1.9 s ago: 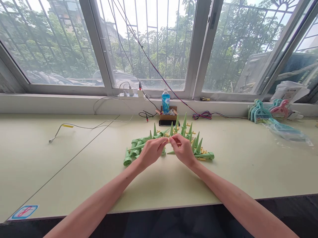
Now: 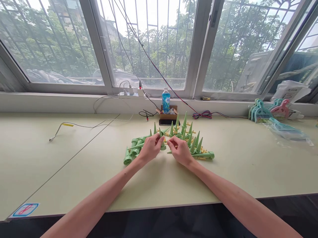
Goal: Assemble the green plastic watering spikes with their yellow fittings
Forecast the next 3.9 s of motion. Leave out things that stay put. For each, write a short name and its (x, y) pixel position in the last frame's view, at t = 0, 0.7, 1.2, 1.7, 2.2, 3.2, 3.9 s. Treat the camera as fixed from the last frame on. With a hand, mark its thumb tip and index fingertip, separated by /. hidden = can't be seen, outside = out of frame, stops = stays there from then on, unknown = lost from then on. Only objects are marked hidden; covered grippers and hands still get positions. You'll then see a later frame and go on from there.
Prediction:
right hand: (168, 142)/(169, 147) (168, 141)/(170, 146) (168, 141)/(169, 147) (168, 141)/(169, 147) (168, 142)/(169, 147) (167, 142)/(166, 147) (167, 143)/(163, 143)

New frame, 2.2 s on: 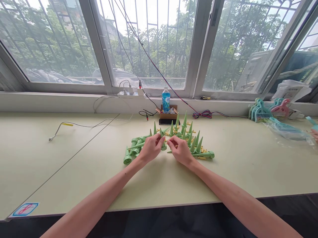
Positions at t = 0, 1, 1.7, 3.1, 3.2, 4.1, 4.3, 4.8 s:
left hand: (165, 137)/(158, 144) (165, 136)/(159, 142) (164, 135)/(160, 142) (166, 136)/(160, 143) (165, 135)/(163, 141) (166, 134)/(165, 138) (167, 135)/(166, 137) (169, 139)/(167, 136)
right hand: (168, 141)/(169, 147) (167, 142)/(166, 146) (167, 143)/(163, 142) (168, 142)/(170, 150) (168, 142)/(170, 149) (171, 138)/(171, 144) stops

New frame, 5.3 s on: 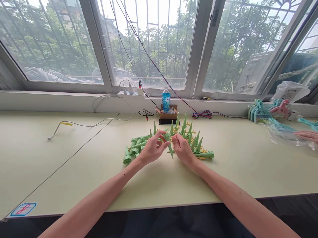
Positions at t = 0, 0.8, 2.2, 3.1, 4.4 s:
left hand: (170, 143)/(167, 136) (161, 132)/(161, 151) (161, 137)/(167, 159) (161, 137)/(168, 157) (164, 141)/(168, 151)
right hand: (173, 137)/(174, 144) (175, 136)/(175, 143) (172, 143)/(171, 149) stops

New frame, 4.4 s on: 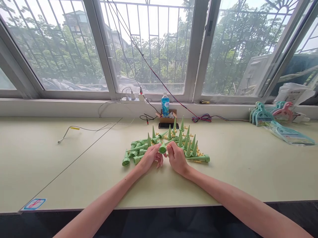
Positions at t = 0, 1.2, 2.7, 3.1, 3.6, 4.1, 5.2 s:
left hand: (161, 144)/(165, 154) (165, 149)/(162, 151) (164, 151)/(164, 152) (164, 151)/(164, 152) (163, 152)/(164, 153) (162, 152)/(165, 152) (163, 148)/(164, 160)

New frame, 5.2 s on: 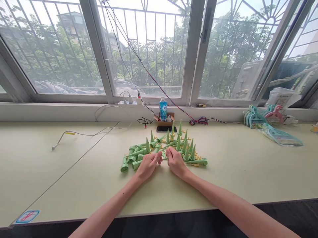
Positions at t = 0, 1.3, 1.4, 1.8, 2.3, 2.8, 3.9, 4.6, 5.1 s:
left hand: (162, 152)/(163, 165) (164, 160)/(164, 156) (164, 160)/(164, 154) (163, 158)/(166, 149) (161, 155)/(158, 154) (156, 151)/(158, 163) (162, 158)/(163, 152) (156, 151)/(157, 164) (158, 151)/(162, 164)

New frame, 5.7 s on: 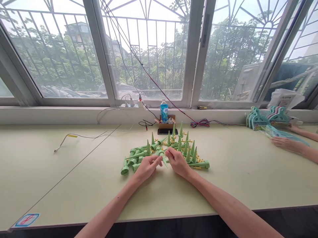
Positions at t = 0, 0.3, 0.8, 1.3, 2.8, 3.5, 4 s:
left hand: (162, 157)/(161, 168) (164, 161)/(159, 163) (163, 162)/(161, 157) (161, 160)/(163, 155) (161, 156)/(160, 167) (164, 161)/(161, 159) (164, 160)/(161, 159)

